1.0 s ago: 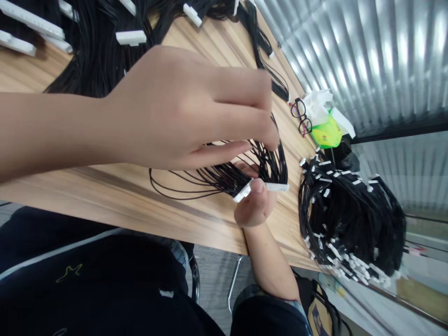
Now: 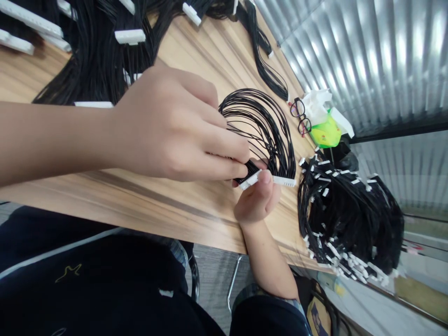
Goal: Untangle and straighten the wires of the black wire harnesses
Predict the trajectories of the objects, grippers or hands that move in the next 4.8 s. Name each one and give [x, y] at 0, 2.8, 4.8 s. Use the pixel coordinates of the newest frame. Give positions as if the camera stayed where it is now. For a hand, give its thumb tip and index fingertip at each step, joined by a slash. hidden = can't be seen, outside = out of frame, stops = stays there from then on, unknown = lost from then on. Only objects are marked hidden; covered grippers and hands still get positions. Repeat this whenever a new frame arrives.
black wire harness with white connectors: [258, 135] [248, 143] [235, 177]
left hand: [255, 157]/[230, 161] [257, 100]/[238, 109] [229, 169]/[232, 146]
right hand: [262, 175]/[241, 163] [246, 180]/[229, 174] [245, 181]/[222, 175]

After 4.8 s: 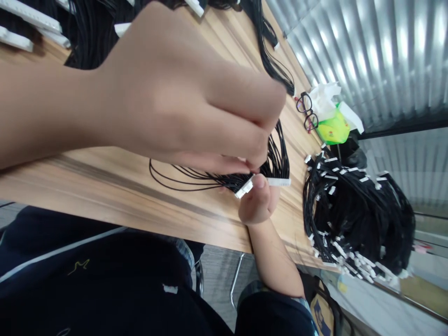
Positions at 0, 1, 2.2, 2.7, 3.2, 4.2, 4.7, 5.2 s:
black wire harness with white connectors: [242, 177] [273, 122] [228, 165] [248, 157] [265, 128] [253, 126] [256, 131] [225, 164]
left hand: [238, 170]/[239, 145] [242, 208]/[204, 175] [246, 127]/[259, 149] [265, 146]/[266, 141] [239, 163]/[221, 159] [253, 199]/[217, 188] [240, 129]/[216, 130] [236, 121]/[257, 145]

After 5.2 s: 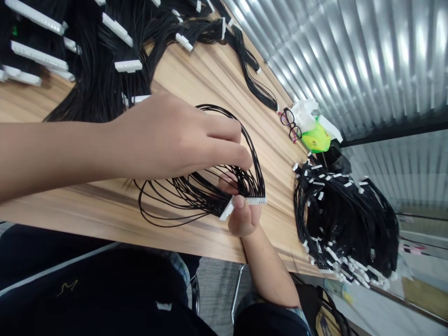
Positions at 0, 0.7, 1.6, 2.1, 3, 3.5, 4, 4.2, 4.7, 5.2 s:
black wire harness with white connectors: [214, 177] [243, 153] [232, 163] [226, 169] [240, 150] [243, 150] [231, 160] [222, 160] [231, 170] [236, 152]
left hand: [219, 142]/[241, 160] [220, 173]/[225, 177] [254, 191]/[175, 187] [231, 145]/[223, 142] [225, 160]/[224, 170] [238, 193]/[208, 176] [235, 134]/[221, 120] [230, 139]/[205, 134] [224, 155]/[238, 152] [228, 163]/[219, 170]
right hand: [230, 202]/[212, 197] [245, 191]/[227, 185] unknown

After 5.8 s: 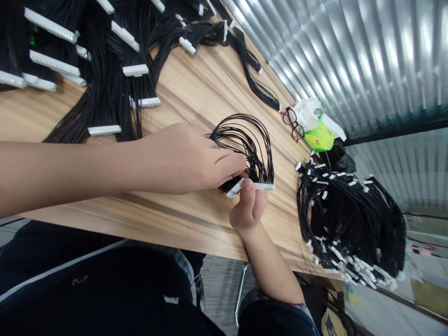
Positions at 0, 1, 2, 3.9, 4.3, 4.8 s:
black wire harness with white connectors: [242, 149] [248, 149] [234, 174] [218, 165] [215, 176] [194, 196]
left hand: [224, 164]/[224, 168] [247, 196]/[193, 170] [235, 168]/[242, 164] [239, 141]/[184, 143] [226, 151]/[230, 149] [235, 165]/[225, 168]
right hand: [242, 183]/[225, 174] [262, 174]/[236, 182] [245, 190]/[225, 188] [246, 188]/[223, 199] [249, 187]/[221, 197] [228, 201]/[218, 218]

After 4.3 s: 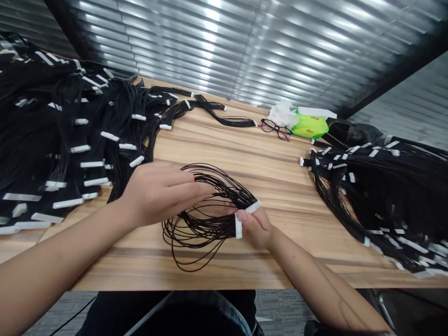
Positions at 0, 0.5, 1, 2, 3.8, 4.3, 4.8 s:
black wire harness with white connectors: [206, 213] [193, 235] [191, 213] [212, 172] hidden hidden hidden
black wire harness with white connectors: hidden hidden hidden hidden hidden [5, 136] [218, 190]
left hand: [206, 191]/[208, 189] [215, 200]/[214, 202] [200, 179]/[204, 174] [273, 267]/[282, 214] [59, 131]/[31, 112] [22, 154]/outside unknown
right hand: [235, 212]/[224, 227] [219, 231]/[226, 249] [213, 205]/[219, 229] [234, 189]/[230, 210] unknown

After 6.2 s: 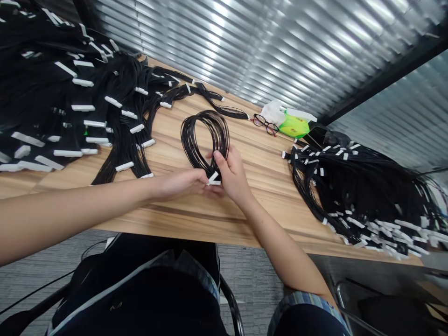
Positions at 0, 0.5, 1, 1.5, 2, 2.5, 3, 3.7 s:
black wire harness with white connectors: [206, 142] [196, 142] [202, 136] [206, 142] [201, 138] [211, 143] [197, 129] [192, 129]
right hand: [215, 150]/[208, 153] [210, 170]/[202, 157] [215, 160]/[211, 161] [198, 177]/[194, 186] [193, 180]/[194, 186] [196, 185]/[199, 178] [199, 172]/[202, 182] [197, 178]/[198, 186]

